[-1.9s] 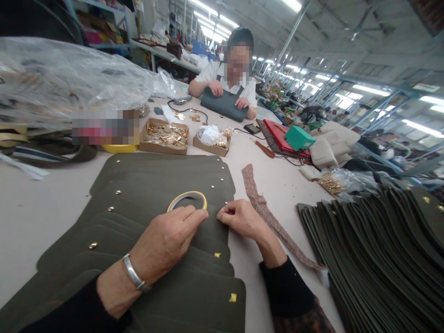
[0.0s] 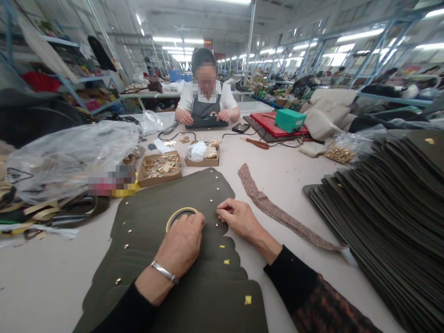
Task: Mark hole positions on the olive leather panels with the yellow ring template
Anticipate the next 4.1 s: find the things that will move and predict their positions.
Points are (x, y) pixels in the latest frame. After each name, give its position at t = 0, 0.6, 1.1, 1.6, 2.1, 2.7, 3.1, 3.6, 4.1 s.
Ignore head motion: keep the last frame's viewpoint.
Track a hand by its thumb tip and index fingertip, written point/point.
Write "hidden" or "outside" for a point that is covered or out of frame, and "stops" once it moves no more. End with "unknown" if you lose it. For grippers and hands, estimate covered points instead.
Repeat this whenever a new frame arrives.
left hand: (198, 224)/(201, 229) (198, 227)/(201, 231) (197, 228)/(200, 233) (197, 225)/(202, 226) (201, 228)/(202, 203) (202, 228)/(203, 209) (201, 229)/(205, 212) (196, 227)/(201, 231) (191, 232)/(200, 234)
right hand: (220, 211)/(217, 211) (220, 224)/(217, 229) (221, 223)/(218, 224) (221, 226)/(218, 233) (210, 223)/(202, 222) (208, 223)/(202, 224) (210, 223)/(204, 226) (209, 223)/(205, 226) (215, 206)/(214, 210)

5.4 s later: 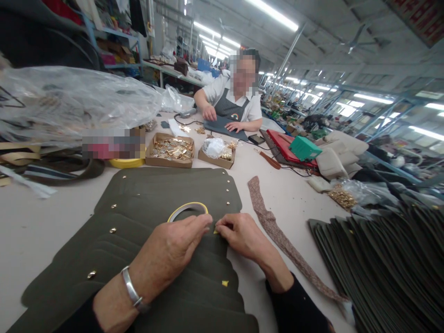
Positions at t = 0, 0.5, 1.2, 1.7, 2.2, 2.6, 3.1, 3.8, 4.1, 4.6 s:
yellow tape roll: (188, 216) (189, 218) (189, 217) (183, 218) (183, 218) (174, 207) (179, 216) (193, 221) (191, 220) (188, 218)
left hand: (204, 231)/(212, 222) (208, 231)/(211, 210) (204, 231)/(205, 233) (196, 235)/(199, 239) (200, 233)/(200, 238) (193, 222)/(194, 223) (198, 228)/(199, 231) (208, 233)/(214, 212) (207, 233)/(210, 228) (204, 232)/(206, 234)
right hand: (220, 226)/(215, 231) (215, 227)/(208, 228) (222, 218)/(222, 222) (237, 232)/(236, 236) (237, 228)/(234, 222) (239, 234)/(234, 242) (236, 231)/(232, 235) (219, 231)/(211, 231) (220, 232)/(213, 236) (231, 206)/(230, 209)

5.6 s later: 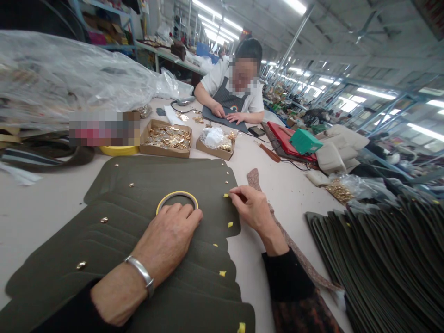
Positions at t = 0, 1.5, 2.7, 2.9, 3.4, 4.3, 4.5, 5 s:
yellow tape roll: (178, 207) (182, 204) (182, 207) (180, 204) (175, 201) (186, 201) (184, 202) (187, 207)
left hand: (194, 223)/(196, 226) (197, 216)/(200, 216) (195, 224)/(200, 228) (195, 218)/(197, 222) (195, 212)/(196, 216) (200, 217)/(206, 203) (199, 216)/(203, 212) (203, 221)/(205, 224)
right hand: (233, 194)/(229, 194) (212, 214)/(206, 217) (229, 188)/(229, 182) (228, 192)/(223, 193) (228, 193)/(224, 195) (210, 212)/(206, 217) (212, 212)/(207, 216) (221, 204)/(222, 207)

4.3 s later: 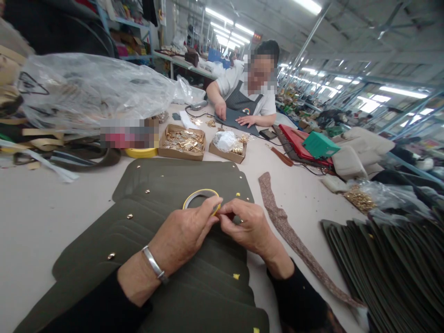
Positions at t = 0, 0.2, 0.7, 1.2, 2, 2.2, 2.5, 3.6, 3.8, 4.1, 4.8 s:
yellow tape roll: (202, 203) (200, 204) (203, 208) (198, 207) (197, 207) (199, 206) (205, 206) (208, 212) (206, 215) (216, 220) (202, 213)
left hand: (214, 219)/(220, 205) (213, 218)/(217, 214) (219, 222)/(220, 225) (211, 223)/(213, 227) (212, 221)/(213, 225) (215, 221)/(216, 226) (219, 222)/(221, 225) (222, 228)/(226, 227) (222, 226)/(220, 232) (229, 237)/(230, 243) (211, 231)/(218, 235)
right hand: (224, 215)/(221, 219) (226, 214)/(222, 218) (234, 207)/(236, 210) (245, 221)/(244, 226) (244, 222)/(240, 225) (243, 222)/(240, 225) (249, 230)/(246, 238) (235, 226)/(229, 232) (236, 226)/(228, 229) (251, 209)/(247, 211) (253, 203)/(251, 198)

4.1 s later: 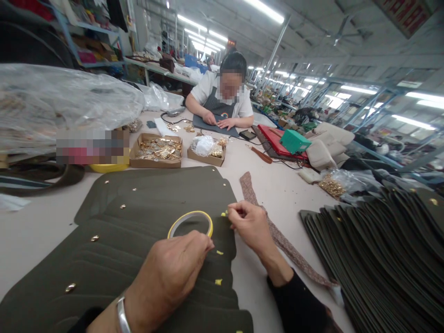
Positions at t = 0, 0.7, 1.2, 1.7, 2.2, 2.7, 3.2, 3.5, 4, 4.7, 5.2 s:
yellow tape roll: (190, 228) (180, 221) (179, 221) (182, 221) (186, 221) (157, 216) (179, 220) (181, 221) (177, 217) stops
left hand: (203, 243)/(206, 248) (190, 239)/(198, 241) (192, 236)/(197, 241) (195, 238)/(198, 245) (199, 237)/(202, 242) (177, 225)/(180, 229) (194, 230)/(202, 205) (196, 232)/(201, 212) (194, 231)/(195, 233) (190, 234)/(194, 237) (192, 235)/(194, 240)
right hand: (229, 210)/(226, 212) (233, 204)/(232, 199) (238, 197)/(237, 197) (232, 205)/(229, 207) (230, 211)/(226, 215) (200, 239)/(199, 235) (212, 226)/(204, 220) (205, 227)/(200, 232) (214, 216)/(210, 218) (225, 214)/(225, 215) (223, 219)/(221, 219)

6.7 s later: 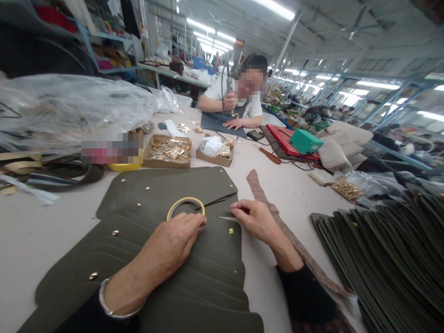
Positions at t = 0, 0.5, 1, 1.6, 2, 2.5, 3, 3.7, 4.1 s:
yellow tape roll: (186, 213) (191, 204) (176, 210) (171, 223) (167, 223) (167, 224) (167, 222) (167, 221) (171, 236)
small stack of olive leather panels: (169, 191) (169, 191) (169, 191) (174, 195) (167, 198) (165, 199) (166, 198) (175, 199) (175, 199)
large fanned stack of olive leather panels: (156, 294) (156, 294) (156, 294) (156, 294) (156, 294) (156, 294) (156, 294) outside outside
left hand: (202, 228)/(207, 230) (201, 218)/(206, 218) (190, 224)/(196, 223) (177, 248)/(189, 248) (173, 242)/(187, 243) (175, 240)/(187, 243) (177, 237)/(186, 243) (186, 236)/(187, 238) (189, 254)/(191, 258)

